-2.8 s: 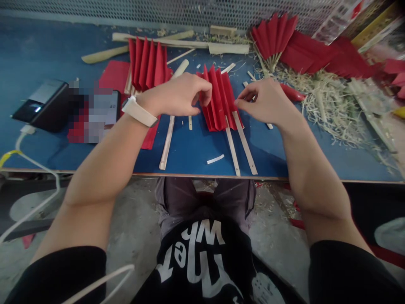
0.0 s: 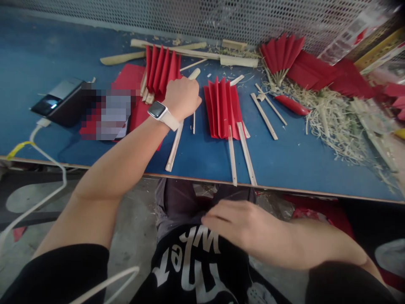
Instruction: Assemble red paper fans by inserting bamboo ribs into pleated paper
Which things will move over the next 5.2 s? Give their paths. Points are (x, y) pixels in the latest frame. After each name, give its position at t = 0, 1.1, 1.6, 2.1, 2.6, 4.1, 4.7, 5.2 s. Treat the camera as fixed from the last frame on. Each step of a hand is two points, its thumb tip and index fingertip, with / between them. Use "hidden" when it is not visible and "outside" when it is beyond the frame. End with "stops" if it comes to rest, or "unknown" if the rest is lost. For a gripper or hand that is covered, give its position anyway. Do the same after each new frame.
red pleated paper fan with bamboo ribs: (222, 108) (222, 108) (222, 108) (222, 108) (222, 108) (225, 118) (221, 125) (221, 124)
thin bamboo rib: (194, 118) (230, 141) (221, 155) (226, 154) (226, 150) (230, 156) (241, 157) (241, 155)
left hand: (194, 96)/(193, 101) (242, 103)/(229, 95) (228, 121)/(227, 115) (222, 122)/(220, 122) (224, 119)/(224, 121) (227, 118)/(229, 121) (233, 127)/(231, 132) (231, 127)/(230, 131)
right hand: (212, 226)/(202, 235) (220, 100)/(233, 99) (219, 122)/(227, 119) (248, 183)/(245, 185) (231, 159)/(231, 158) (230, 155)/(235, 164) (245, 163)/(249, 173) (247, 163)/(251, 172)

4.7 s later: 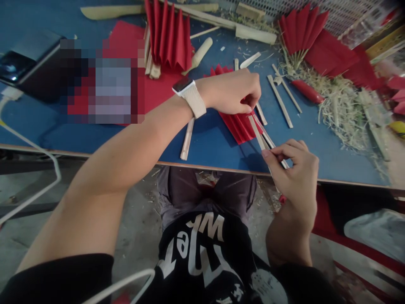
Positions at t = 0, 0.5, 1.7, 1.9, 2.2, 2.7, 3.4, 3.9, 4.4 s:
red pleated paper fan with bamboo ribs: (235, 110) (237, 108) (238, 107) (238, 108) (239, 107) (240, 106) (240, 104) (242, 104) (248, 104)
left hand: (248, 112)/(245, 118) (247, 112)/(244, 117) (245, 118)/(244, 124) (245, 119)/(248, 127) (245, 119)/(251, 126) (247, 119)/(251, 124) (247, 118)/(250, 123) (248, 117)/(247, 121) (248, 114)/(250, 113)
right hand: (263, 151)/(265, 161) (264, 151)/(267, 160) (263, 150)/(267, 160) (263, 150)/(267, 159) (262, 151)/(266, 160) (259, 138)/(262, 139) (251, 126)/(257, 127) (256, 129)/(261, 130) (260, 127)/(262, 127)

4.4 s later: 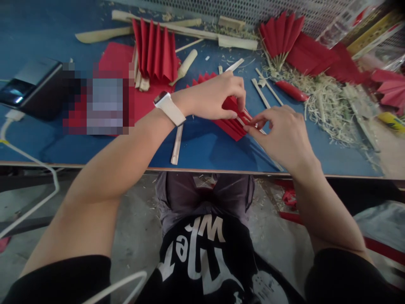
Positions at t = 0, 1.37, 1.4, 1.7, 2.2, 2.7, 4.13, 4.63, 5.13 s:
red pleated paper fan with bamboo ribs: (224, 110) (242, 92) (242, 91) (235, 93) (227, 96) (229, 99) (244, 99) stops
thin bamboo rib: (256, 142) (225, 147) (225, 147) (225, 147) (219, 149) (212, 153) (220, 154) stops
roll of white double-sided tape: hidden hidden hidden hidden hidden hidden hidden (382, 95) (387, 78)
left hand: (234, 117)/(237, 116) (210, 97)/(203, 101) (209, 97)/(203, 100) (203, 94)/(210, 81) (196, 89)/(201, 59) (198, 93)/(204, 58) (193, 59)/(179, 69) (186, 73)/(188, 69) (200, 70)/(201, 65)
right hand: (248, 128)/(250, 128) (242, 91)/(242, 94) (242, 91)/(242, 94) (241, 101)/(238, 101) (229, 108)/(222, 101) (241, 103)/(238, 96) (256, 88)/(251, 88) unknown

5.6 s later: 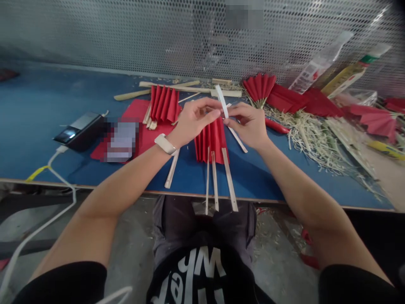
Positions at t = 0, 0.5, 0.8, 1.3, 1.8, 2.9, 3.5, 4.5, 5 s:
roll of white double-sided tape: (222, 101) (230, 111) (229, 115) (237, 125) (236, 125) (231, 118) (233, 118) (226, 122) (224, 127)
left hand: (221, 113)/(223, 109) (227, 120)/(226, 112) (226, 123)/(222, 116) (230, 127)/(228, 128) (228, 127)/(224, 131) (225, 108)/(223, 118) (234, 117)/(225, 126) (225, 120)/(217, 127) (226, 121)/(221, 128)
right hand: (215, 123)/(219, 122) (216, 125)/(220, 127) (221, 126)/(222, 126) (225, 125)/(226, 129) (224, 125)/(227, 130) (239, 109)/(230, 107) (230, 118)/(225, 116) (227, 121)/(223, 120) (227, 129)/(224, 127)

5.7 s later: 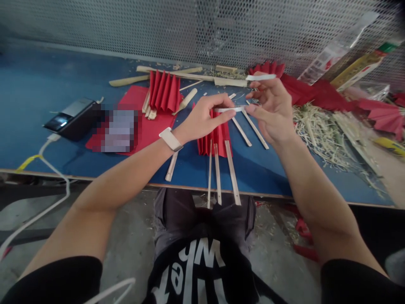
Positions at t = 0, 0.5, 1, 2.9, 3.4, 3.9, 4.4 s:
roll of white double-sided tape: (230, 110) (265, 105) (300, 97) (349, 119) (334, 129) stops
short piece of white tape: (261, 78) (289, 66) hidden (223, 106) (218, 108) (209, 126) (220, 128)
left hand: (247, 112)/(230, 115) (235, 114)/(233, 107) (212, 104)/(213, 103) (229, 95)/(224, 87) (220, 87)/(218, 84) (207, 121)/(210, 102) (208, 122)/(213, 104)
right hand: (231, 118)/(240, 87) (262, 115)/(281, 73) (233, 106)/(245, 72) (318, 106)/(349, 118) (206, 110)/(217, 107) (204, 150)/(206, 128) (207, 155)/(219, 128)

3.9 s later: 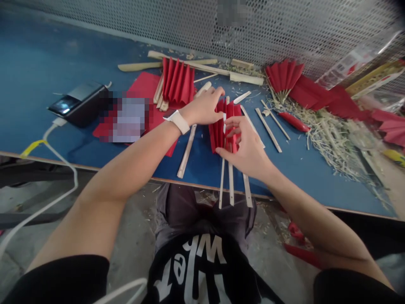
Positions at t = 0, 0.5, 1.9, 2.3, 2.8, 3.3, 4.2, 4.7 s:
red pleated paper fan with bamboo ribs: (223, 127) (225, 127) (231, 135) (234, 136) stops
short piece of white tape: (225, 123) (236, 126) (257, 153) (250, 152) (251, 150) (251, 154) (248, 153) (242, 152)
left hand: (218, 117)/(224, 98) (219, 119)/(226, 100) (236, 138)/(236, 140) (237, 145)/(243, 145) (243, 146)/(241, 151) (245, 152)/(242, 151) (238, 146)/(240, 146) (233, 142)/(234, 146)
right hand: (216, 147)/(221, 125) (220, 154)/(234, 126) (257, 156)/(247, 150) (252, 162)/(247, 149) (253, 154)/(252, 145) (254, 157)/(259, 150) (253, 161)/(252, 164) (248, 158)/(245, 158)

